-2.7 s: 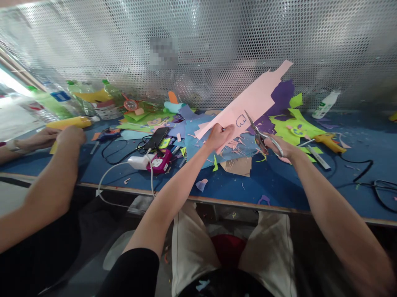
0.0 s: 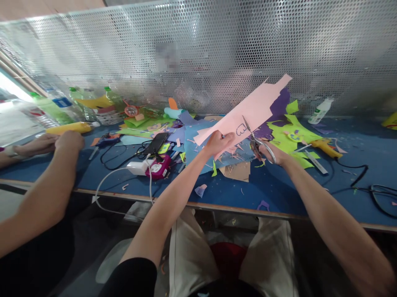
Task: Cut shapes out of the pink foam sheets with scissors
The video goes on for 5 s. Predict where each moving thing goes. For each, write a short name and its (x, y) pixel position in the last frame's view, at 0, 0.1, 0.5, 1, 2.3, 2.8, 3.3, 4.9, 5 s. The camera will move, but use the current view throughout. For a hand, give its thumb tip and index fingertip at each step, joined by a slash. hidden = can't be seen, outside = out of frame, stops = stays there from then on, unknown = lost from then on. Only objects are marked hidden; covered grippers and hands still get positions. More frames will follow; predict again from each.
silver metal scissors: hidden hidden (255, 140) (255, 139) (252, 139) (248, 142) stops
large pink foam sheet: hidden hidden (250, 117) hidden (238, 114) (242, 116) (247, 118) (244, 116) (245, 115)

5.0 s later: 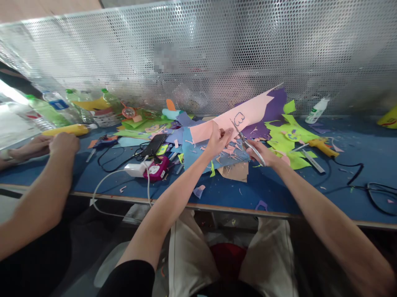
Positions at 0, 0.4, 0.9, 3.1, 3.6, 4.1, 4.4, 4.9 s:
large pink foam sheet: (242, 115) (243, 111) (241, 112) (246, 115) (247, 116) (247, 117) (241, 115) (231, 114)

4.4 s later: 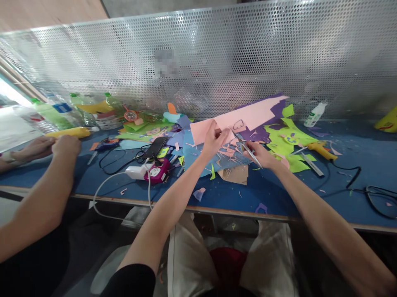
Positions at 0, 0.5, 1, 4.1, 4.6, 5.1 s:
silver metal scissors: (244, 146) (245, 145) (244, 140) (243, 138) (237, 142) (237, 142)
large pink foam sheet: (241, 119) (231, 119) (233, 129) (234, 128) (238, 134) (238, 133)
left hand: (231, 130)/(226, 128) (210, 119)/(209, 129) (212, 121)/(217, 128) (231, 131)/(233, 133) (229, 131)/(228, 128) (222, 125)/(222, 127)
right hand: (242, 153)/(245, 153) (243, 153)/(246, 153) (250, 146)/(246, 153) (245, 146)/(242, 152) (243, 146)/(236, 156) (244, 150)/(236, 157)

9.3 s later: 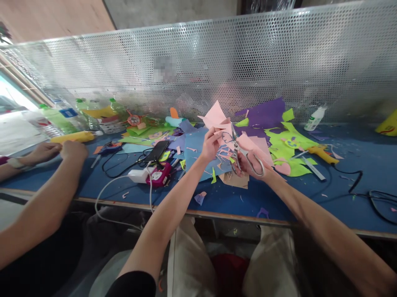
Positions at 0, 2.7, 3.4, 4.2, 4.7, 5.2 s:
silver metal scissors: (237, 147) (239, 147) (251, 138) (261, 142) (266, 142) (308, 134)
large pink foam sheet: (240, 139) (239, 138) (232, 141) (232, 141) (235, 145) (239, 144)
small pink foam piece with drawn outline: hidden hidden (225, 132) (225, 195) hidden hidden
left hand: (222, 132)/(220, 136) (229, 137)/(223, 144) (224, 130)/(224, 132) (216, 195)/(220, 194) (232, 150)/(234, 150) (235, 149)/(239, 151)
right hand: (249, 151)/(236, 163) (248, 149)/(237, 159) (255, 138)/(246, 144) (269, 136)/(255, 142) (257, 139)/(256, 143) (296, 126)/(294, 129)

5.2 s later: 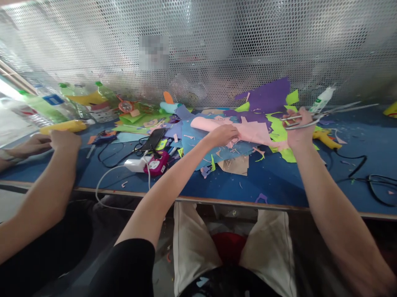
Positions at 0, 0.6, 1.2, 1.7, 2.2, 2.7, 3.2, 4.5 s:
silver metal scissors: (313, 118) (315, 121) (267, 122) (254, 129) (241, 137) stops
large pink foam sheet: (238, 130) (227, 123) (220, 134) stops
small pink foam piece with drawn outline: hidden hidden (227, 114) (227, 120) (226, 123) (228, 126) stops
pink foam scrap with a hole: (232, 142) (228, 143) (238, 168) stops
left hand: (234, 136)/(238, 138) (228, 138)/(228, 138) (224, 113)/(222, 114) (225, 117)/(228, 120) (227, 119)/(233, 131) (233, 126)/(234, 140) (232, 128)/(231, 142) (231, 128)/(231, 143)
right hand: (301, 110)/(298, 112) (307, 112)/(303, 116) (254, 126)/(257, 132) unknown

